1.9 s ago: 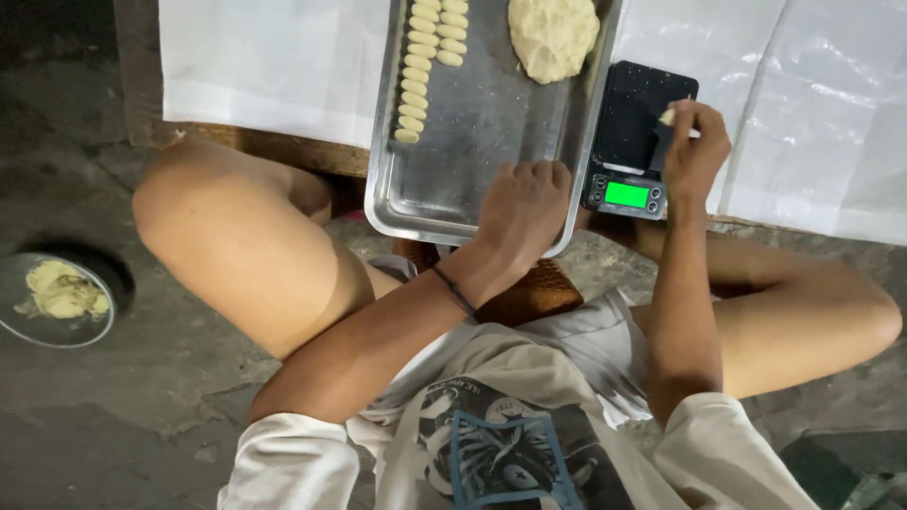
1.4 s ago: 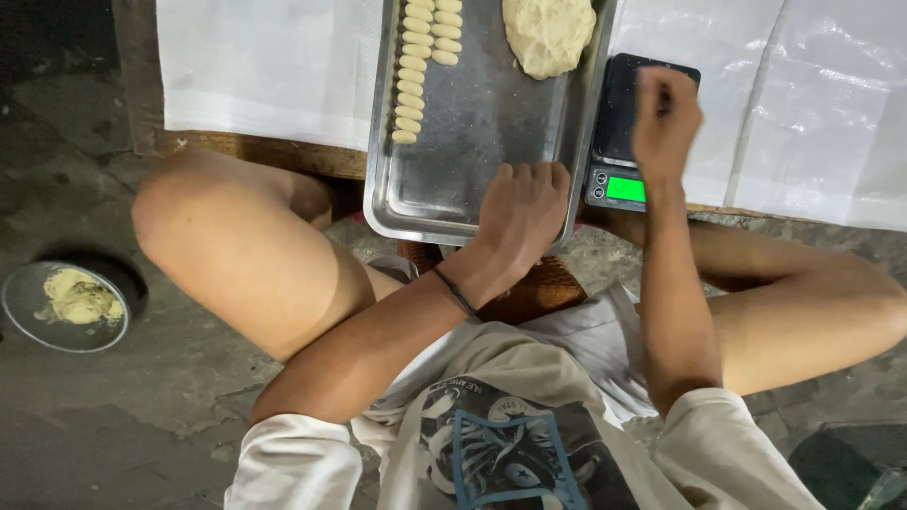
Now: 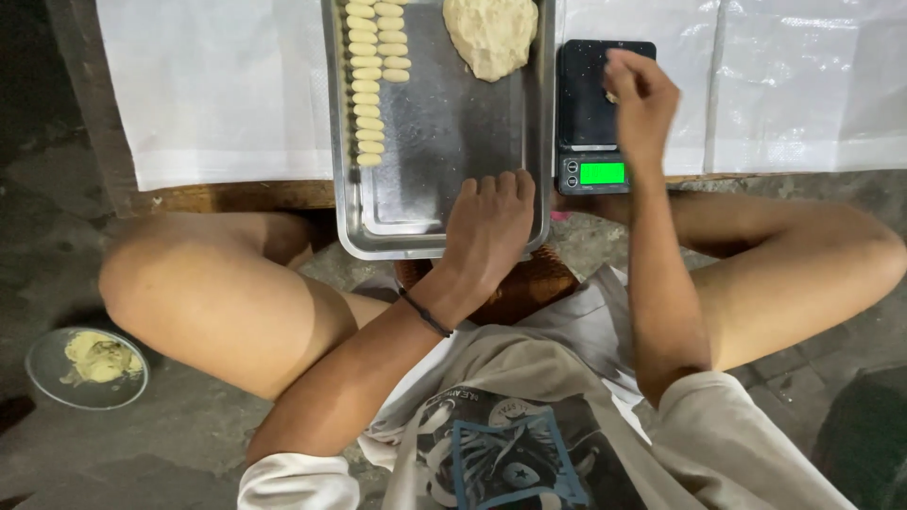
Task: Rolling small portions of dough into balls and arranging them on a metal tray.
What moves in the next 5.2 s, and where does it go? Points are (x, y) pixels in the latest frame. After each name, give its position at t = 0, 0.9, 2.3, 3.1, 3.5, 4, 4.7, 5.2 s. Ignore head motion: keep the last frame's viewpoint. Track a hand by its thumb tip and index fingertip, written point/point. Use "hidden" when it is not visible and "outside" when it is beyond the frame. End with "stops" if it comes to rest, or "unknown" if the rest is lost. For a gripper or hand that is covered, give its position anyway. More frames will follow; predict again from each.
left hand: (510, 204)/(513, 172) (513, 207)/(514, 177) (516, 209)/(514, 179) (517, 210)/(514, 180) (517, 212)/(516, 183) (515, 227)/(524, 185) stops
right hand: (613, 69)/(611, 55) (563, 73)/(567, 48) (549, 39)/(543, 33) (649, 84)/(655, 63) (595, 66)/(601, 43) (488, 64)/(492, 53) (581, 70)/(575, 61) (614, 99)/(616, 94)

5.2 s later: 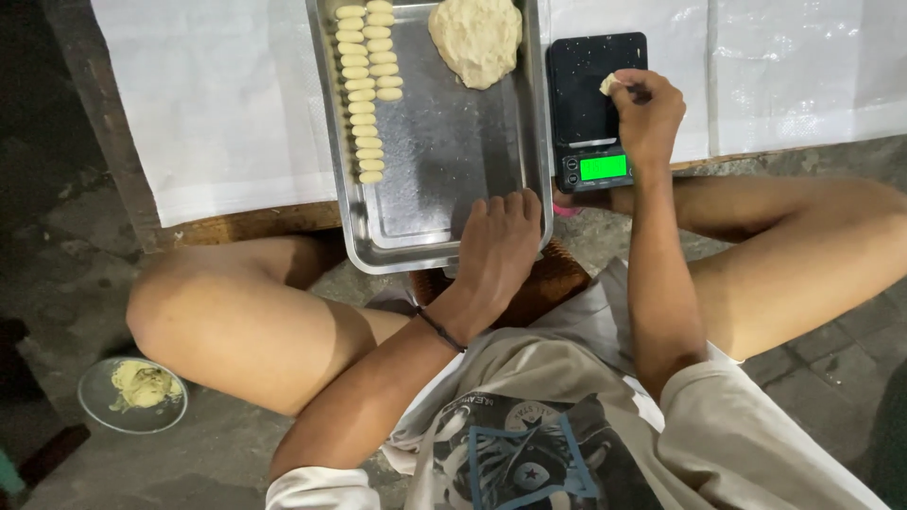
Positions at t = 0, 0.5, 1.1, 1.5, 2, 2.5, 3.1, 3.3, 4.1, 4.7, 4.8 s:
small pale yellow dough piece: (609, 85) (609, 84) (611, 76) (542, 87) hidden hidden hidden hidden hidden hidden hidden
left hand: (518, 226)/(520, 188) (522, 220)/(520, 191) (522, 221)/(518, 195) (511, 189)/(509, 167) (464, 96)/(540, 49) (559, 144)/(568, 98) (608, 177)/(631, 99) (552, 245)/(597, 79) (446, 113)/(551, 52) (438, 114)/(520, 59) (514, 157)/(546, 85)
right hand: (615, 87)/(616, 82) (609, 86)/(617, 75) (620, 72)/(619, 72) (550, 91)/(562, 56) (515, 169)/(498, 136) (551, 159)/(532, 105) (604, 215)/(515, 139) (576, 209)/(492, 118) (471, 251)/(434, 124) (463, 228)/(448, 120) (477, 200)/(472, 79)

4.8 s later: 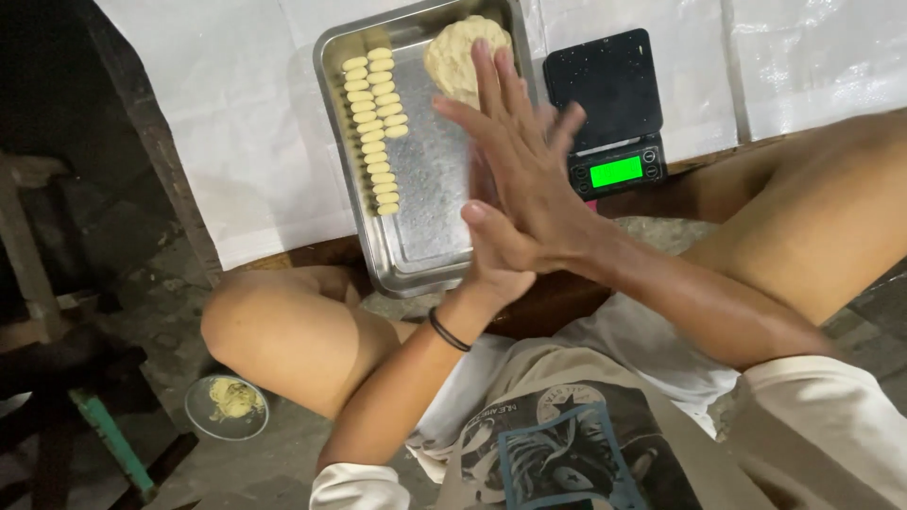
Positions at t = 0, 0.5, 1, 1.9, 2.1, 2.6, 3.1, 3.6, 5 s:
small pale yellow dough piece: hidden hidden (457, 201) (461, 203) (463, 199) (467, 189) (481, 190) (457, 186) (537, 115)
left hand: (491, 173)/(526, 104) (493, 137)/(534, 93) (401, 120)/(479, 60) (407, 117)/(483, 69) (404, 117)/(474, 64) (410, 116)/(486, 64) (429, 104)/(516, 60) (396, 96)/(471, 53) (530, 147)/(531, 105)
right hand: (458, 216)/(435, 117) (474, 187)/(451, 156) (490, 217)/(480, 205) (473, 208)/(472, 174) (473, 203)/(459, 180) (484, 188)/(491, 163) (492, 188)/(494, 185) (490, 186)/(466, 178) (558, 122)/(563, 106)

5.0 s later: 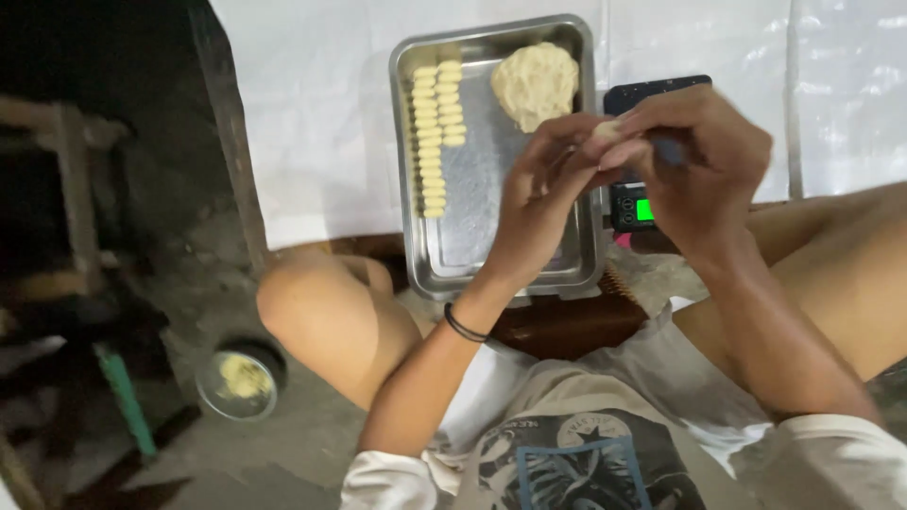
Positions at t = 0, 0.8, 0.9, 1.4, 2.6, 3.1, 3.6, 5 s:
small pale yellow dough piece: (607, 132) (639, 154) (638, 160) hidden hidden hidden hidden hidden
left hand: (596, 160)/(602, 121) (615, 163)/(613, 146) (615, 166)/(615, 151) (599, 138)/(634, 106) (567, 170)/(679, 134) (601, 206)/(636, 122) (555, 168)/(648, 96) (542, 163)/(657, 105)
right hand: (623, 142)/(635, 126) (671, 151)/(678, 141) (670, 149)/(674, 141) (609, 179)/(619, 156) (580, 285)/(554, 202) (580, 263)/(562, 148) (568, 264)/(539, 162) (567, 283)/(539, 171)

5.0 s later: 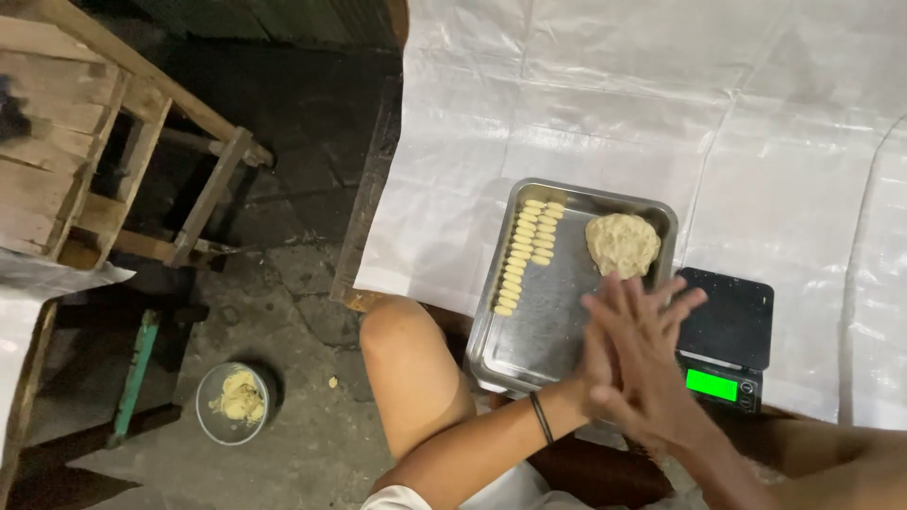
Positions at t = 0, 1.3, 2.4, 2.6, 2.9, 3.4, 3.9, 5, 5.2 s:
left hand: (594, 289)/(684, 283) (644, 338)/(688, 291) (626, 336)/(693, 314) (591, 331)/(669, 297) (607, 307)/(667, 287) (623, 341)/(684, 320) (606, 307)/(676, 297) (619, 330)/(659, 297) (637, 349)/(675, 337)
right hand: (594, 378)/(591, 293) (602, 389)/(599, 299) (579, 400)/(577, 303) (597, 399)/(592, 300) (596, 408)/(592, 303) (567, 421)/(573, 310) (558, 435)/(568, 325) (571, 398)/(582, 310) (563, 412)/(570, 310)

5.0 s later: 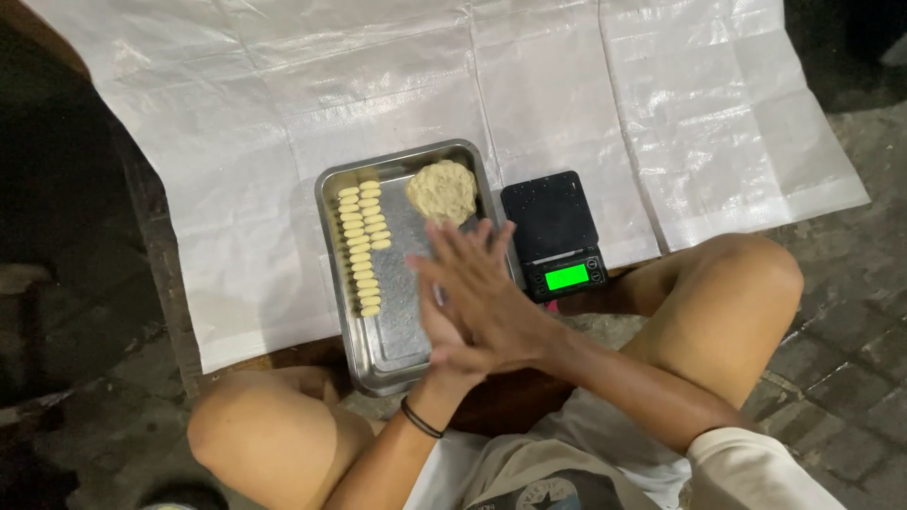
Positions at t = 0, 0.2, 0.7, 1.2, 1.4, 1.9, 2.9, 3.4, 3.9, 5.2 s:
left hand: (441, 281)/(466, 221) (476, 277)/(509, 238) (419, 332)/(446, 233) (490, 283)/(511, 243) (423, 267)/(466, 221) (481, 284)/(504, 237) (447, 268)/(467, 211) (434, 283)/(472, 218) (399, 248)/(465, 204) (416, 268)/(462, 212)
right hand: (428, 377)/(398, 284) (424, 399)/(384, 294) (422, 377)/(388, 282) (426, 382)/(389, 274) (423, 402)/(387, 294) (434, 384)/(386, 284) (417, 339)/(393, 241) (419, 347)/(391, 246) (414, 339)/(388, 245) (413, 340)/(382, 248)

